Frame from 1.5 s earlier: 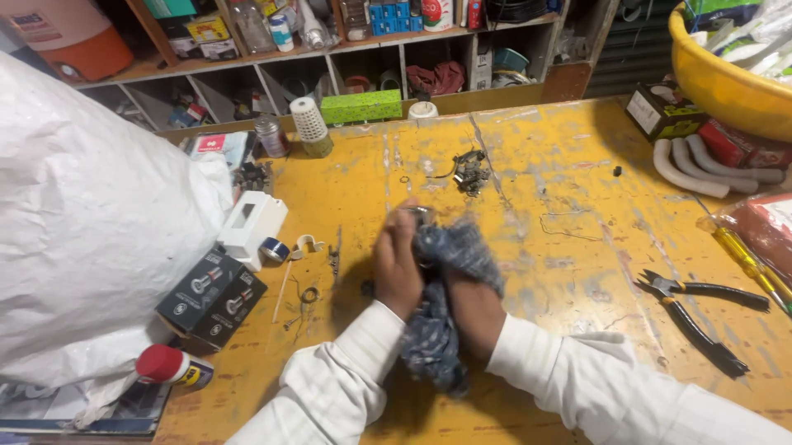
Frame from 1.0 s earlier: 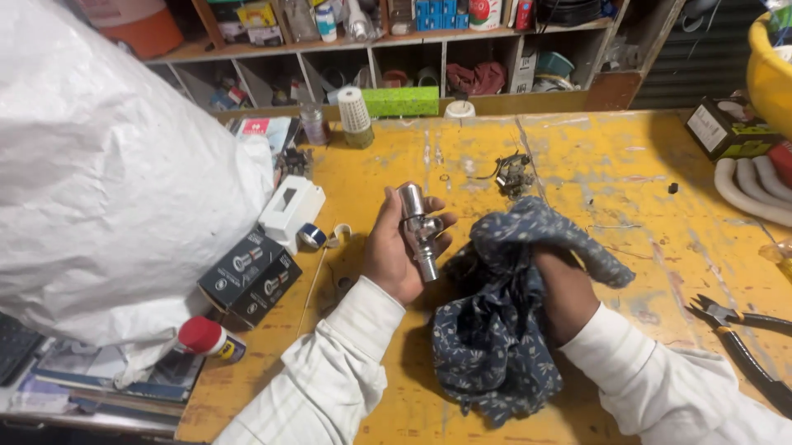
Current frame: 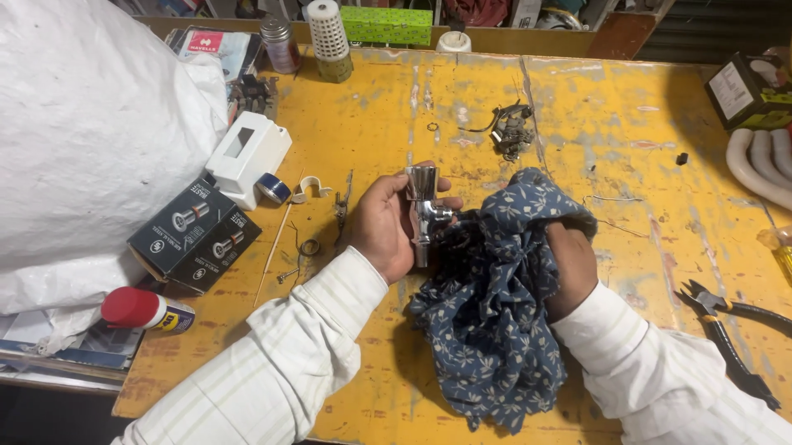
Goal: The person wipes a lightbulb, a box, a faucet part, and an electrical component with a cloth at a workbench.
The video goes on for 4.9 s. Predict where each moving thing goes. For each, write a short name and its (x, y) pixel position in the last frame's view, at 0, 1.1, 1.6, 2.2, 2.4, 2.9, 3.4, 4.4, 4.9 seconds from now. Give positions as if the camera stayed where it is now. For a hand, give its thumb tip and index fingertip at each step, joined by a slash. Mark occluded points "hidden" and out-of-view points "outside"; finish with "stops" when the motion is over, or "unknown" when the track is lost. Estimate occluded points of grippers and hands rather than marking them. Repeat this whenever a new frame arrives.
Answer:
blue floral cloth: (501, 297) (491, 299) (503, 282) (480, 294) (487, 298) (526, 291) (498, 312) (473, 332) (491, 308)
chrome faucet valve: (423, 213) (415, 198) (429, 210) (433, 219) (431, 221) (453, 235) (458, 232) (467, 226) (509, 226)
left hand: (397, 174)/(431, 169) (395, 164)/(419, 166) (443, 186)/(441, 182) (457, 202)/(453, 194) (460, 205)/(452, 194) (472, 248)/(472, 222) (477, 283)/(501, 251) (456, 183)/(485, 175) (463, 203)/(475, 162)
right hand: (512, 248)/(517, 217) (521, 240)/(517, 228) (556, 205)/(529, 202) (520, 225)/(502, 218) (522, 226)/(508, 212) (515, 236)/(502, 205) (517, 213)/(485, 209) (493, 228)/(544, 162) (523, 209)/(522, 186)

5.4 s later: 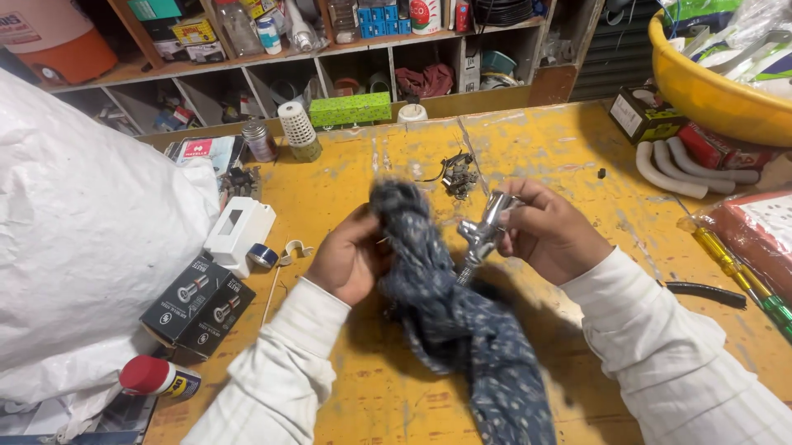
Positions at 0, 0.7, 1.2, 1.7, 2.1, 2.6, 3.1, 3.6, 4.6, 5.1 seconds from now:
blue floral cloth: (455, 309) (445, 324) (447, 312) (451, 311) (454, 311) (428, 337) (452, 330) (462, 319) (428, 287) (455, 298)
chrome faucet valve: (485, 235) (557, 173) (595, 170) outside outside hidden hidden hidden hidden hidden
small metal can with purple label: (259, 141) (259, 141) (259, 141) (259, 141) (259, 141) (259, 141) (259, 141) (259, 141) (261, 145) (393, 226)
left hand: (374, 216)/(397, 207) (439, 264)/(450, 280) (445, 274)/(450, 281) (454, 276)/(450, 283) (458, 280)/(450, 286) (452, 293)/(446, 280) (445, 255)/(436, 247) (406, 230)/(398, 224) (262, 136)/(244, 105) (381, 208)/(408, 209)
right hand: (506, 218)/(497, 190) (579, 160)/(566, 144) (606, 163)/(588, 156) outside outside unknown

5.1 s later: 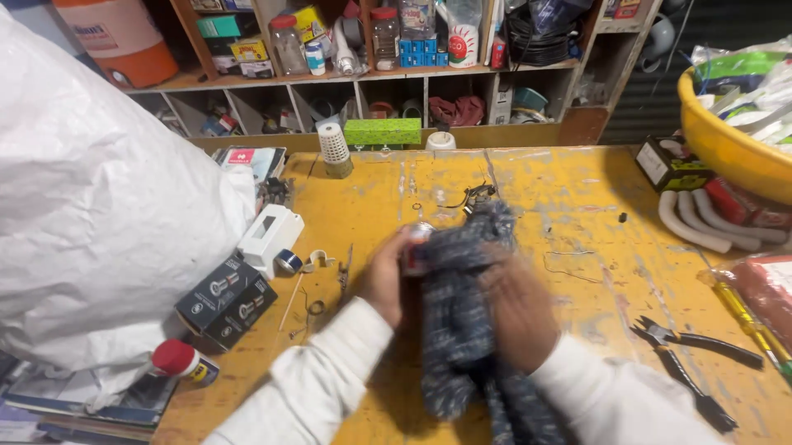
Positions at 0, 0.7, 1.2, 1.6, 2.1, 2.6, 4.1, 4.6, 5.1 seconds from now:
blue floral cloth: (470, 321) (447, 326) (475, 333) (505, 338) (487, 347) (519, 344) (480, 341) (480, 348) (486, 346)
small metal can with purple label: (417, 247) (397, 238) (437, 288) (439, 284) (441, 280) (443, 275) hidden (448, 271) (453, 277)
left hand: (407, 229)/(433, 232) (379, 219)/(395, 212) (432, 237)/(454, 260) (456, 263)/(450, 276) (456, 274)/(443, 286) (455, 267)/(453, 271) (435, 252)/(445, 261) (434, 248)/(444, 252) (456, 260)/(453, 269)
right hand: (476, 281)/(480, 261) (499, 263)/(472, 247) (455, 311)/(440, 282) (480, 287)/(473, 269) (469, 304)/(461, 281) (483, 306)/(476, 284) (460, 287)/(451, 269) (465, 294)/(458, 276) (471, 290)/(463, 274)

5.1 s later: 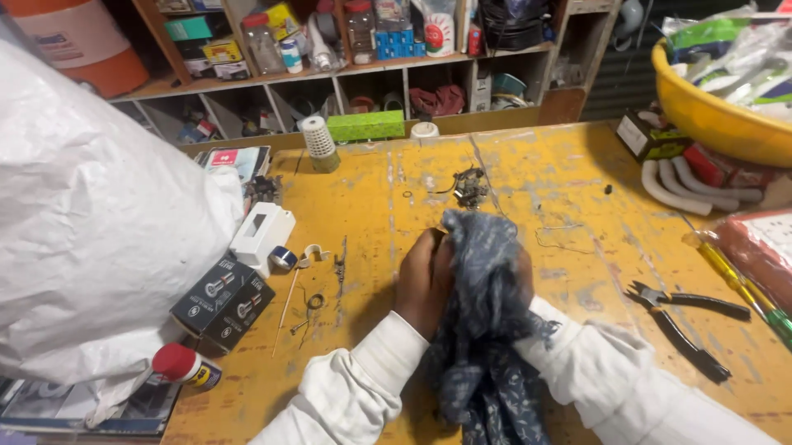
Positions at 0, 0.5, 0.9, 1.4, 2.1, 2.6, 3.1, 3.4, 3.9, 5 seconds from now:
blue floral cloth: (483, 321) (460, 338) (524, 324) (496, 303) (500, 315) (479, 314) (493, 319) (493, 319) (504, 295) (465, 334)
small metal can with purple label: (445, 258) (451, 264) (456, 269) hidden hidden (442, 243) (465, 261) (474, 246) (790, 150) hidden
left hand: (447, 241)/(445, 250) (442, 239)/(457, 242) (450, 238)/(436, 226) (458, 248)/(461, 250) (460, 239)/(465, 250) (451, 249)/(438, 227) (462, 286)/(435, 209) (467, 295)/(433, 211) (468, 302)/(463, 268) (408, 224)/(399, 223)
right hand: (463, 270)/(455, 254) (452, 279)/(443, 264) (460, 273)/(451, 258) (464, 265)/(455, 250) (461, 278)/(452, 265) (503, 270)/(493, 257) (470, 265)/(466, 223) (491, 240)/(495, 207) (786, 148)/outside (463, 283)/(466, 264)

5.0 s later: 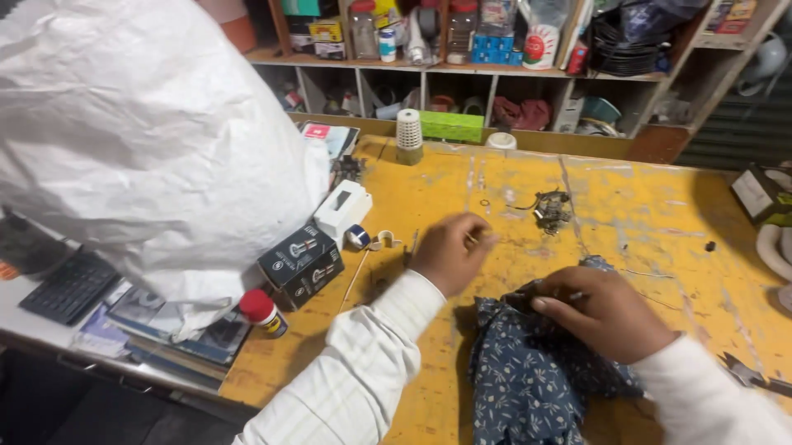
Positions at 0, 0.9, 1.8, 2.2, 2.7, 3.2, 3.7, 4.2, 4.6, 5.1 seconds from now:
blue floral cloth: (538, 365) (544, 385) (522, 394) (478, 397) (589, 383) (514, 395) (588, 387) (542, 383) (503, 367) (566, 395)
black printed cardboard box: (301, 265) (350, 240) (489, 340) (495, 339) (503, 337) (507, 341) (512, 346) (491, 343) (473, 356) (505, 333)
left hand: (497, 238)/(486, 234) (364, 235)/(356, 192) (498, 389)/(494, 306) (485, 380)/(483, 299) (498, 393)/(504, 279) (510, 401)/(514, 325) (505, 410)/(489, 270) (496, 379)/(487, 279) (498, 378)/(479, 276) (499, 383)/(506, 275)
right hand: (542, 311)/(546, 292) (535, 337)/(533, 287) (515, 333)/(504, 323) (523, 330)/(504, 310) (612, 319)/(615, 292) (514, 353)/(497, 323) (595, 315)/(592, 293) (541, 353)/(534, 320) (514, 331)/(506, 312) (594, 329)/(591, 303)

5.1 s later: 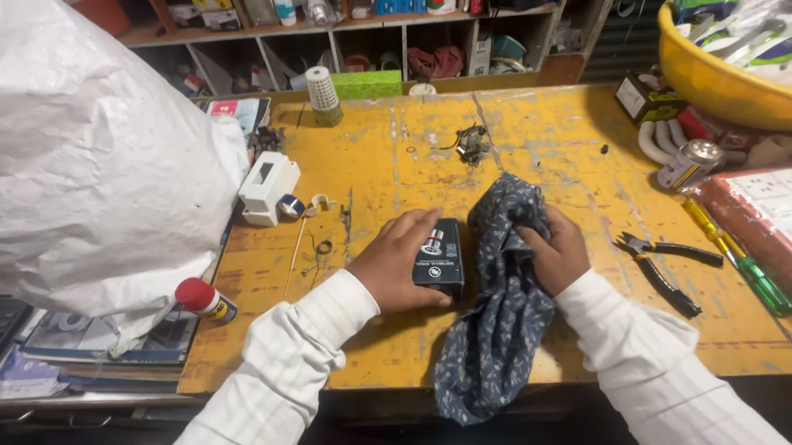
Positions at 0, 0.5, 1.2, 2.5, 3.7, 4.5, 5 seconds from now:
blue floral cloth: (497, 297) (448, 278) (474, 249) (495, 304) (457, 275) (461, 275) (439, 274)
black printed cardboard box: (438, 258) (430, 243) (421, 225) (444, 208) (422, 238) (435, 157) (616, 67)
left hand: (442, 305)/(431, 207) (445, 302)/(435, 228) (442, 252)/(420, 204) (411, 177)/(427, 180) (399, 187)/(434, 181) (453, 167)/(415, 140) (613, 78)/(605, 44)
right hand: (514, 237)/(508, 216) (469, 256)/(451, 234) (472, 213)/(458, 186) (535, 282)/(491, 261) (446, 227)/(452, 174) (453, 242)/(441, 242) (452, 290)/(441, 286)

